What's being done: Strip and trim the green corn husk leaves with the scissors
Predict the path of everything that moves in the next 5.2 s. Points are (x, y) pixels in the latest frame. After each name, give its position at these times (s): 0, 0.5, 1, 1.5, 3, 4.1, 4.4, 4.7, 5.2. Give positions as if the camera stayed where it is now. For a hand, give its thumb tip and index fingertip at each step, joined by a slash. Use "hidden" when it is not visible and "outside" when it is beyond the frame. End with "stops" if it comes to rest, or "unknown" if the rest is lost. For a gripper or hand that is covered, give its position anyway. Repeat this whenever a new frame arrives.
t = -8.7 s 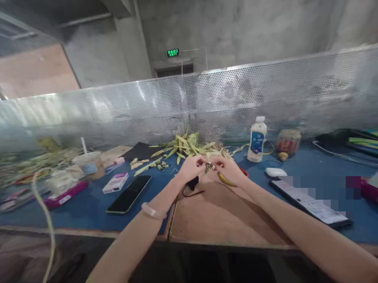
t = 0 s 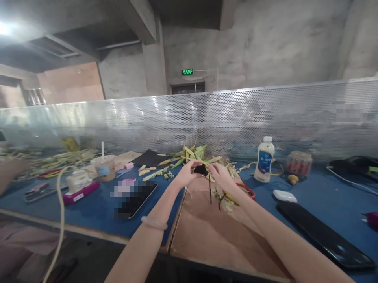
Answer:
small woven green leaf piece: (225, 204) (225, 204) (225, 204) (212, 183) (219, 199) (216, 192) (217, 191) (216, 187) (215, 185)
black cord bundle: (200, 169) (188, 172) (183, 175) stops
left hand: (203, 175)/(202, 164) (192, 176)/(188, 167) (208, 178)/(208, 174) (206, 171)/(206, 172) (211, 193)/(210, 194) (207, 184)/(206, 183) (205, 187)/(208, 185) (209, 185)/(210, 183) (207, 181)/(206, 180)
right hand: (210, 164)/(207, 166) (214, 183)/(218, 187) (211, 175)/(211, 177) (211, 170)/(211, 171) (211, 189)/(209, 191) (211, 184)/(205, 184) (209, 182)/(205, 183) (209, 179)/(205, 178) (208, 178)/(206, 181)

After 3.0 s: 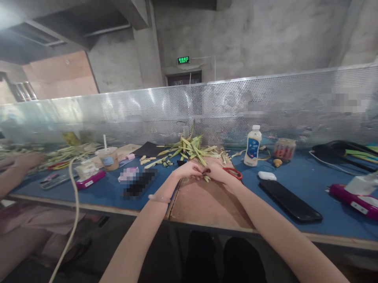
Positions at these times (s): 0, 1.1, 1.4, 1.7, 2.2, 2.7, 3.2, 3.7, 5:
small woven green leaf piece: (206, 175) (203, 170) (203, 168) (202, 165) stops
left hand: (204, 176)/(204, 177) (201, 169)/(201, 169) (199, 171)/(202, 171) (202, 169)/(204, 168) (201, 166)/(200, 166) stops
right hand: (205, 174)/(203, 176) (204, 169)/(200, 169) (203, 167)/(200, 169) stops

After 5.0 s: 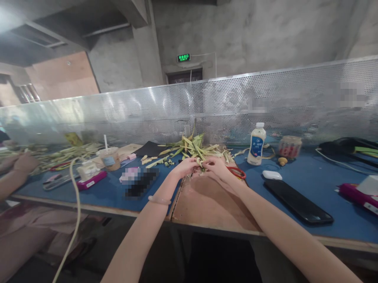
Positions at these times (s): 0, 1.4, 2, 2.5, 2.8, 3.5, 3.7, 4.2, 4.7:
left hand: (203, 166)/(201, 165) (203, 165)/(202, 165) (202, 165)/(203, 164) (204, 164)/(205, 163) (204, 163)/(205, 162) (204, 160)/(204, 159) stops
right hand: (203, 165)/(203, 166) (204, 166)/(204, 168) (205, 164)/(203, 164) (206, 161)/(205, 162) (206, 161)/(206, 161) (208, 159)/(209, 159) stops

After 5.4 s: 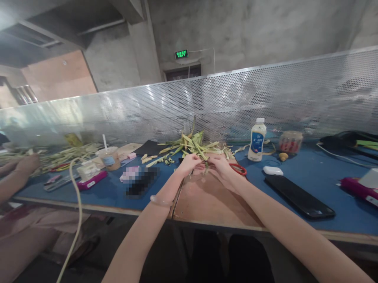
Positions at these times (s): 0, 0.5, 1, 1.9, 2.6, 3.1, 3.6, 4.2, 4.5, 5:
small woven green leaf piece: (206, 164) (206, 162) (207, 161) (207, 161) (204, 159) (203, 164) (206, 172) (207, 170) (206, 172) (207, 166)
left hand: (204, 161)/(200, 161) (205, 160)/(203, 160) (207, 160)/(205, 162) (208, 161)/(207, 161) (203, 154)/(202, 156) (204, 160)/(203, 162) (206, 167)/(204, 169) (205, 173)/(205, 173) (205, 175)/(206, 173) (209, 168)/(208, 168)
right hand: (207, 161)/(209, 161) (207, 159)/(210, 161) (209, 157)/(212, 162) (211, 159)/(212, 161) (208, 155)/(206, 155) (208, 168)/(205, 168) unknown

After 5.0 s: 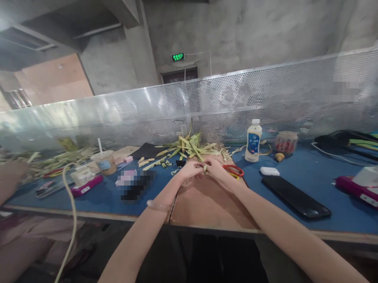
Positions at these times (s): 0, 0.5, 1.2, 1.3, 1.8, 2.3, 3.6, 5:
small woven green leaf piece: (204, 168) (200, 161) (201, 161) (201, 161) (202, 161) (202, 162) (204, 164) (202, 169)
left hand: (206, 171)/(205, 170) (202, 165)/(204, 157) (200, 161)/(202, 156) (200, 161)/(202, 156) (201, 161)/(203, 159) (201, 161)/(202, 160) (204, 163)/(205, 162) (203, 168)/(204, 170)
right hand: (202, 165)/(203, 167) (203, 158)/(202, 160) (201, 164)/(201, 159) (202, 163)/(202, 160) (204, 157)/(203, 164) (205, 158)/(203, 160) (204, 157)/(205, 163) (204, 159)/(209, 166)

